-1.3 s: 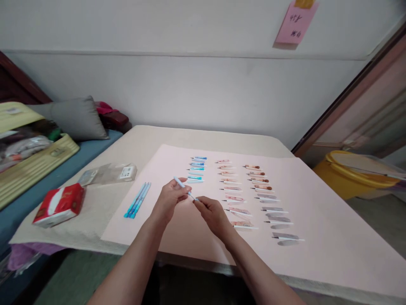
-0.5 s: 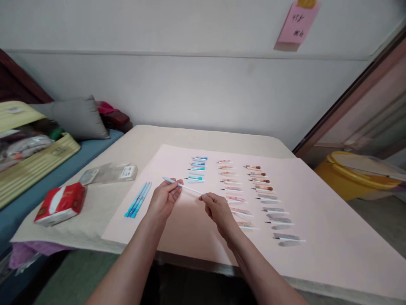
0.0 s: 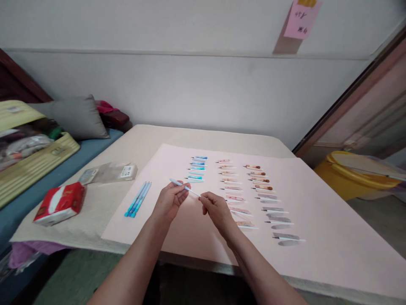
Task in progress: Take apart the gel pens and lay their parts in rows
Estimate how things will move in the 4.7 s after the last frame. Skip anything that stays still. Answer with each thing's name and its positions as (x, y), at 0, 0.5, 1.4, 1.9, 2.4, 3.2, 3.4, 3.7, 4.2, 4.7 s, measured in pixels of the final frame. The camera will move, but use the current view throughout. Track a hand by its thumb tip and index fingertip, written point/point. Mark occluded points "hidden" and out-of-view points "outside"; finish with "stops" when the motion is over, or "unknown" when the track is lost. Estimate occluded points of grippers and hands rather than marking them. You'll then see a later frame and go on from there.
blue gel pen: (189, 190) (186, 184) (185, 186) (189, 191) (186, 187) (196, 193) (197, 193) (196, 193) (196, 196) (207, 204)
left hand: (185, 185)/(183, 183) (176, 180)/(175, 180) (174, 180)/(173, 180) (182, 183)/(183, 184) (173, 182)/(173, 182) (195, 191)/(195, 188) (199, 193)/(198, 189) (196, 190)/(195, 191) (193, 191)/(191, 191) (208, 202)/(207, 201)
right hand: (203, 197)/(201, 205) (208, 194)/(208, 204) (207, 196)/(207, 206) (206, 198)/(204, 202) (207, 197)/(205, 202) (207, 196)/(206, 204) (207, 196)/(207, 206) (207, 197)/(207, 207) (210, 191)/(204, 197) (208, 194)/(211, 198)

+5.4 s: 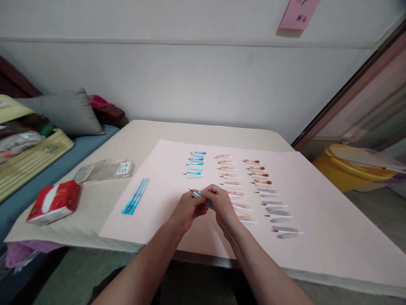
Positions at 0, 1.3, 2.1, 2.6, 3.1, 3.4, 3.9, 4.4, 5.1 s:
blue gel pen: (202, 197) (197, 193) (199, 192) (202, 188) (200, 185) (195, 183) (200, 182) stops
left hand: (209, 198)/(205, 197) (193, 185)/(196, 189) (194, 187)/(193, 188) (191, 185)/(190, 186) (188, 184)/(186, 183) (183, 182)/(181, 182) (191, 181)/(187, 181) (191, 185)/(187, 181) (185, 190)/(184, 181)
right hand: (203, 192)/(205, 195) (204, 194)/(197, 190) (204, 193)/(206, 191) (210, 183)/(207, 186) (210, 186)/(209, 185) (219, 183)/(217, 181) (226, 180)/(224, 179) stops

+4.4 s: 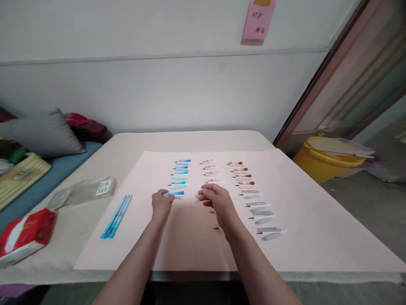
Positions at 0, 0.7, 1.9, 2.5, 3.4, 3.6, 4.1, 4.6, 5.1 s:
turquoise gel pen: (122, 217) (122, 217) (122, 217) (122, 217) (122, 217) (131, 218) (166, 208) (164, 210) (163, 205)
left hand: (174, 197)/(171, 193) (168, 203)/(168, 193) (174, 205)/(177, 206) (174, 206)/(178, 204) (128, 209)/(128, 210) (136, 212)/(135, 212) (168, 202)/(168, 201) (162, 196)/(165, 193) (161, 195)/(165, 191)
right hand: (204, 190)/(202, 188) (204, 189)/(203, 188) (203, 190)/(201, 189) (201, 191)/(200, 190) (193, 197)/(193, 197) (192, 197)/(192, 198) (177, 206)/(173, 213) (173, 207)/(169, 215) (172, 208)/(172, 216)

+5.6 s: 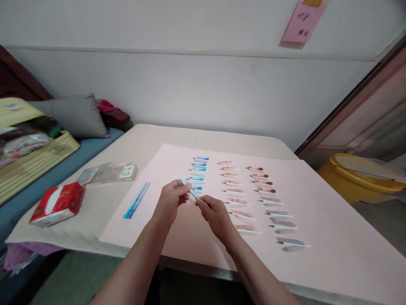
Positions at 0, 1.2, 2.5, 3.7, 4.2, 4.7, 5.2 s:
turquoise gel pen: (195, 196) (188, 189) (202, 193) (202, 200) (209, 203) (203, 197) (203, 196)
left hand: (191, 185)/(190, 186) (173, 178)/(171, 179) (196, 188)/(197, 187) (200, 193)/(200, 194) (210, 199)/(210, 201) (208, 199)/(208, 199) (206, 199)/(204, 197)
right hand: (199, 200)/(198, 209) (207, 197)/(207, 207) (212, 195)/(211, 195) (206, 201)/(207, 202) (211, 196)/(209, 196) (208, 198)/(201, 197) (208, 204)/(197, 194)

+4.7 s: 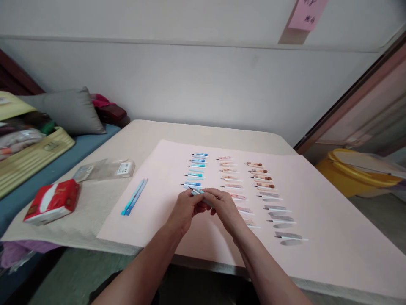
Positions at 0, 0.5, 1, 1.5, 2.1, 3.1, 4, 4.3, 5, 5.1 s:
light blue gel pen: (138, 197) (138, 197) (138, 197) (138, 197) (138, 197) (138, 197) (180, 184) (197, 193) stops
left hand: (206, 195)/(207, 195) (204, 195)/(203, 193) (197, 196)/(197, 196) (193, 194)/(192, 193) (189, 193)/(186, 190) (146, 190)/(143, 193) (178, 184)/(175, 184) (192, 186)/(192, 184) (187, 179)/(187, 185) (189, 181)/(190, 180)
right hand: (206, 194)/(199, 193) (206, 200)/(195, 190) (205, 206)/(195, 200) (206, 200)/(203, 191) (221, 188)/(218, 184) (220, 190)/(215, 187) (206, 195)/(202, 197) (202, 195)/(196, 203) (197, 198)/(196, 206) (198, 197)/(197, 206)

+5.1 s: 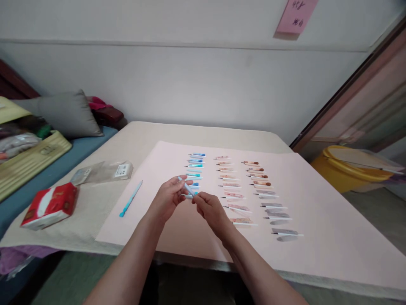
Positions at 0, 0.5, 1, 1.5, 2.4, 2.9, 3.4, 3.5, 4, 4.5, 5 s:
light blue gel pen: (190, 192) (190, 193) (190, 193) (186, 188) (189, 188) (192, 183) (198, 191) (198, 191) (199, 194) (204, 199) (202, 198)
left hand: (185, 181)/(187, 180) (186, 183)/(185, 184) (183, 181)/(184, 182) (183, 182)/(184, 179) (180, 180)/(180, 180) (178, 179)/(179, 179) (197, 191)/(197, 188) (197, 192)/(198, 188) (196, 188)/(198, 189) (204, 197)/(204, 198) (208, 199)/(207, 200)
right hand: (195, 197)/(194, 205) (195, 197)/(194, 206) (195, 198)/(194, 206) (195, 198)/(195, 207) (202, 197)/(202, 199) (210, 191)/(210, 190) (205, 196)/(204, 199) (206, 196)/(205, 200) (204, 194)/(206, 199) (209, 190)/(206, 193) (205, 195)/(204, 196)

